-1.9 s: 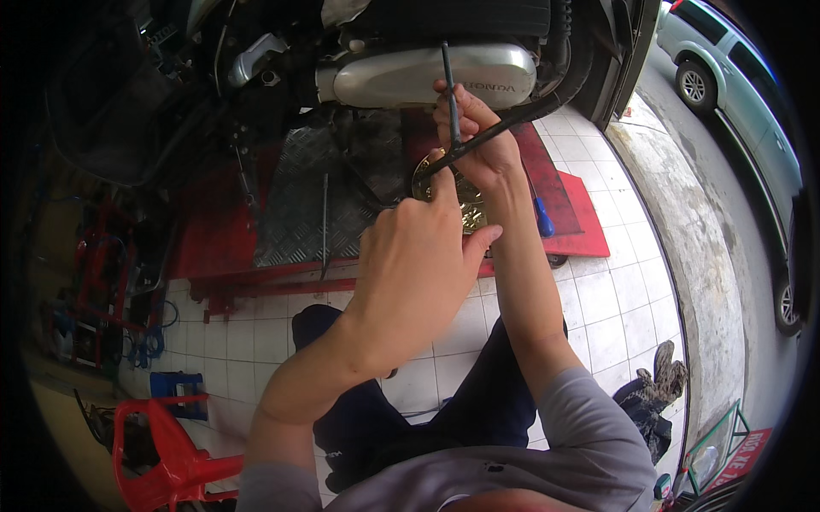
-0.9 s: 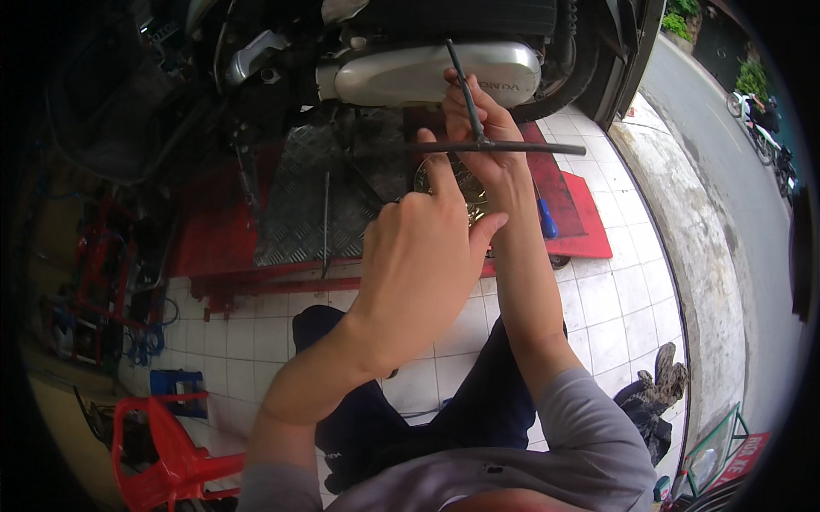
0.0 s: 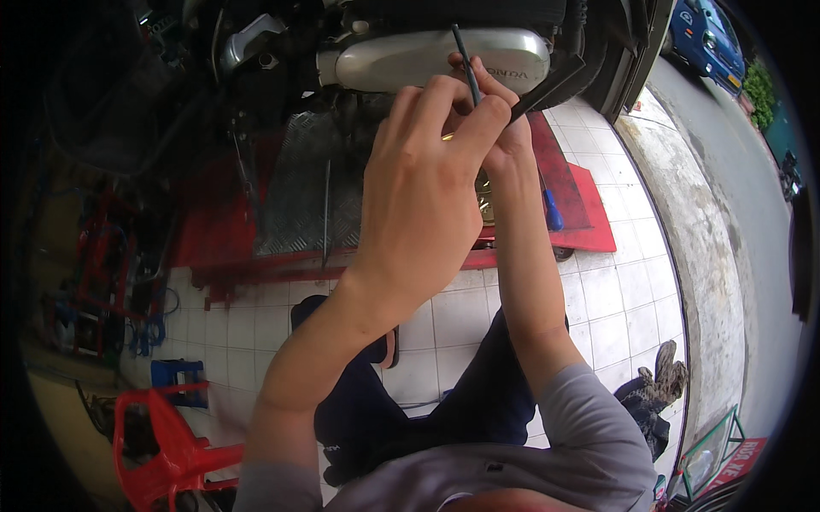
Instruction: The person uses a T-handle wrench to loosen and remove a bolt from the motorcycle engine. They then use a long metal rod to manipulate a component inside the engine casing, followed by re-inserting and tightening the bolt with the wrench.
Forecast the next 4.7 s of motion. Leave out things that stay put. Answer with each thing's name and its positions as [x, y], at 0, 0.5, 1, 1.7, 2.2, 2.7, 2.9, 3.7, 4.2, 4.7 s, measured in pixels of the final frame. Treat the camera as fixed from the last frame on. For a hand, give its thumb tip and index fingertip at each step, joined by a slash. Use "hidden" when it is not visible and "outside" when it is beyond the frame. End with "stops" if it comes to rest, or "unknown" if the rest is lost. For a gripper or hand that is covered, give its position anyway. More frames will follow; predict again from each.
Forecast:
T-handle socket wrench: [475, 93] [567, 176] [549, 196] [503, 195] [470, 191] [464, 190] [456, 188] [441, 142] [411, 131] [382, 130]
small steel bolt: hidden hidden hidden [412, 159] [386, 165] [382, 158] [369, 143] hidden hidden hidden
left hand: [470, 156]/[498, 109] [440, 185]/[440, 177] [446, 200]/[440, 188] [407, 159]/[412, 160] [384, 168]/[389, 161] [383, 163]/[386, 155] [378, 154]/[382, 143] [424, 55]/[402, 33] [366, 47]/[384, 48] [270, 195]/[301, 174]
right hand: [477, 60]/[454, 61] [547, 111]/[527, 119] [535, 180]/[520, 190] [521, 210]/[506, 196] [496, 206]/[475, 190] [483, 205]/[462, 189] [478, 207]/[455, 185] [427, 134]/[416, 108] [416, 100]/[386, 86] [392, 82]/[370, 75]

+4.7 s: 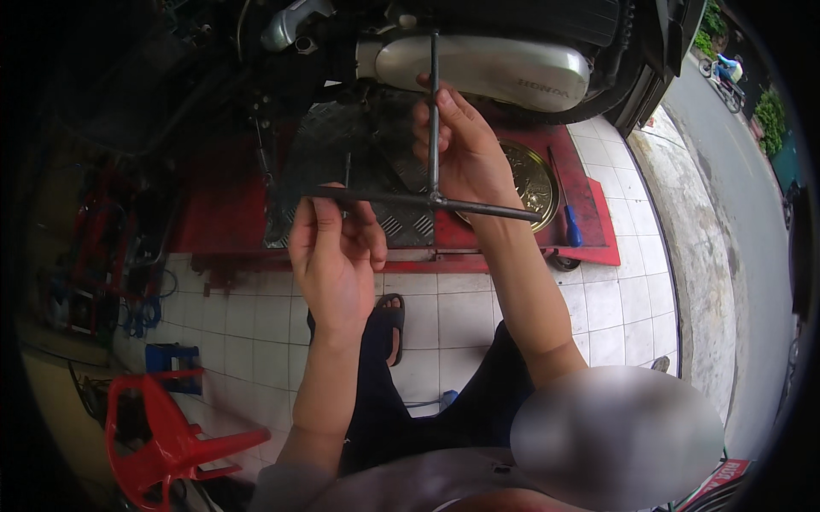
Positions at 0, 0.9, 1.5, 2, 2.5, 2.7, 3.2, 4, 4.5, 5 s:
T-handle socket wrench: [434, 141] [408, 123] [410, 101] [407, 118] [421, 116] [429, 116] [432, 115] [425, 112] [445, 104] [530, 216]
left hand: [307, 199]/[340, 178] [437, 228]/[373, 159] [451, 246]/[407, 167] [470, 252]/[418, 153] [476, 258]/[416, 147] [478, 265]/[430, 163] [495, 265]/[439, 160] [476, 254]/[406, 150] [422, 176]/[436, 104] [452, 185]/[452, 177]
right hand: [448, 91]/[421, 78] [424, 94]/[396, 105] [429, 83]/[400, 86] [433, 79]/[407, 82] [444, 73]/[415, 75] [445, 73]/[419, 75] [448, 73]/[419, 71] [449, 72]/[421, 70] [458, 68]/[433, 74] [511, 165]/[515, 197]

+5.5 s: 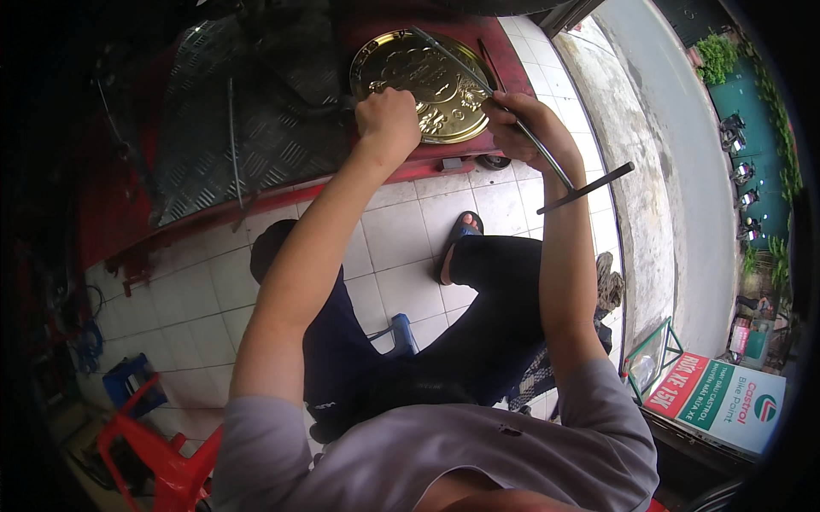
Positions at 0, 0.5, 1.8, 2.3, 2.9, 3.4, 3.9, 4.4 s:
T-handle socket wrench: [515, 120] [520, 111] [460, 140] [450, 136] [425, 140] [401, 121] [330, 86] [326, 78]
small steel bolt: hidden hidden [365, 61] [348, 48] [356, 32] outside hidden hidden
left hand: [411, 125]/[398, 115] [389, 101]/[384, 99] [362, 63]/[359, 53] [352, 54]/[360, 50] [367, 48]/[365, 41] [359, 22]/[341, 8] outside outside
right hand: [499, 91]/[513, 118] [506, 91]/[519, 116] [459, 136]/[476, 160] [450, 136]/[470, 162] [424, 134]/[436, 166] [397, 122]/[410, 158] [292, 69]/[314, 112] [273, 50]/[286, 88]

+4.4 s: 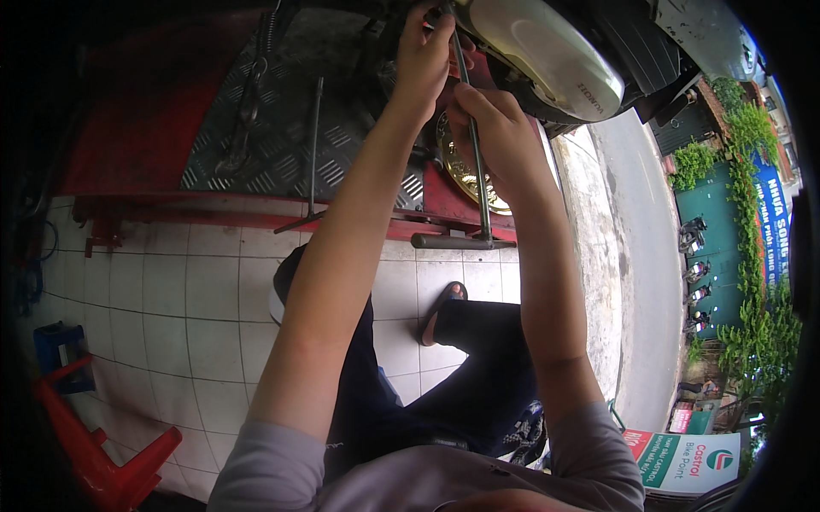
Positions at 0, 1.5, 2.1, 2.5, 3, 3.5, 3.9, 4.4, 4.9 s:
T-handle socket wrench: [473, 131] [471, 92] [428, 91] [421, 99] [429, 92] [431, 83] [447, 72] [432, 87] [434, 86]
left hand: [450, 13]/[445, 1] [544, 195]/[477, 141] [433, 242]/[389, 164] [422, 242]/[352, 152] [443, 250]/[355, 156] [490, 263]/[420, 164] [502, 256]/[443, 133] [459, 255]/[398, 157] [481, 279]/[452, 159]
right hand: [463, 86]/[454, 123] [435, 91]/[403, 104] [429, 75]/[402, 79] [427, 76]/[401, 79] [437, 70]/[413, 68] [441, 59]/[413, 58] [446, 57]/[420, 53] stops

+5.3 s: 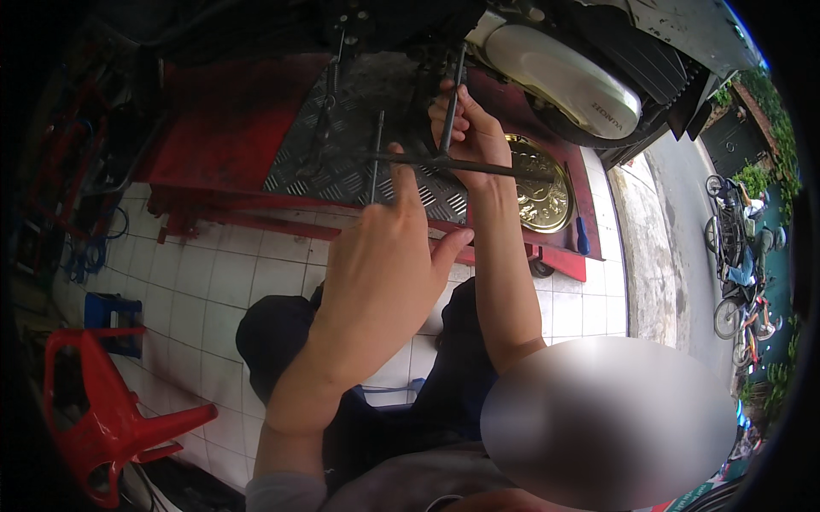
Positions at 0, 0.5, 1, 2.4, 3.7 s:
left hand: [458, 235]/[415, 150] [492, 251]/[494, 186] [472, 193]/[468, 163] [475, 190]/[466, 178] [476, 182]/[483, 142]
right hand: [465, 89]/[444, 86] [462, 88]/[444, 88] [463, 92]/[453, 102] [467, 96]/[458, 107] [463, 101]/[449, 113]

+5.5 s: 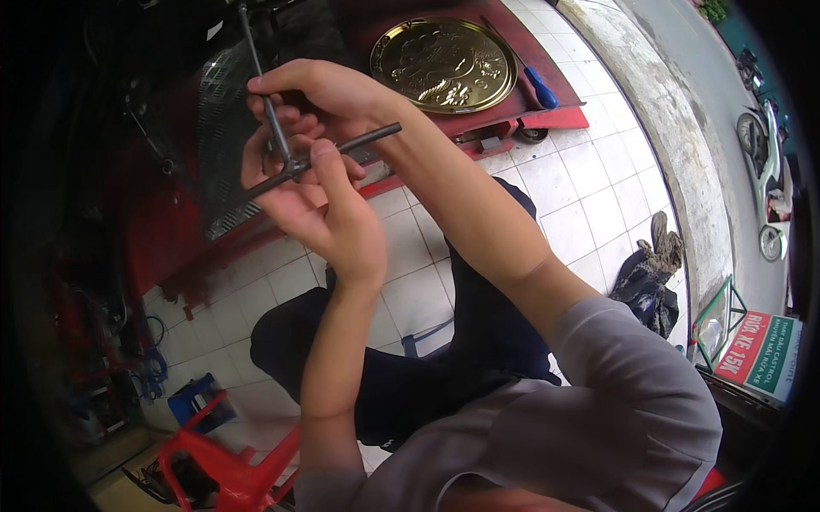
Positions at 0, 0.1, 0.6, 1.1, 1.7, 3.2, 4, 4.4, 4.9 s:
T-handle socket wrench: [272, 115] [291, 102] [483, 74] [525, 65] [517, 58] [398, 76] [353, 162] [340, 182] [351, 172]
small steel bolt: hidden hidden hidden hidden hidden [269, 56] [268, 77] [256, 90] [268, 71]
left hand: [323, 144]/[278, 122] [356, 162]/[298, 133] [374, 94]/[369, 87] [412, 82]/[419, 73] [451, 110]/[459, 98] [275, 57]/[283, 50] [267, 91]/[281, 89] [261, 99]/[276, 96] [271, 81]/[287, 79]
right hand: [257, 82]/[265, 112] [263, 88]/[279, 119] [467, 72]/[484, 91] [505, 54]/[522, 78] [515, 57]/[535, 79] [447, 93]/[482, 115] unknown

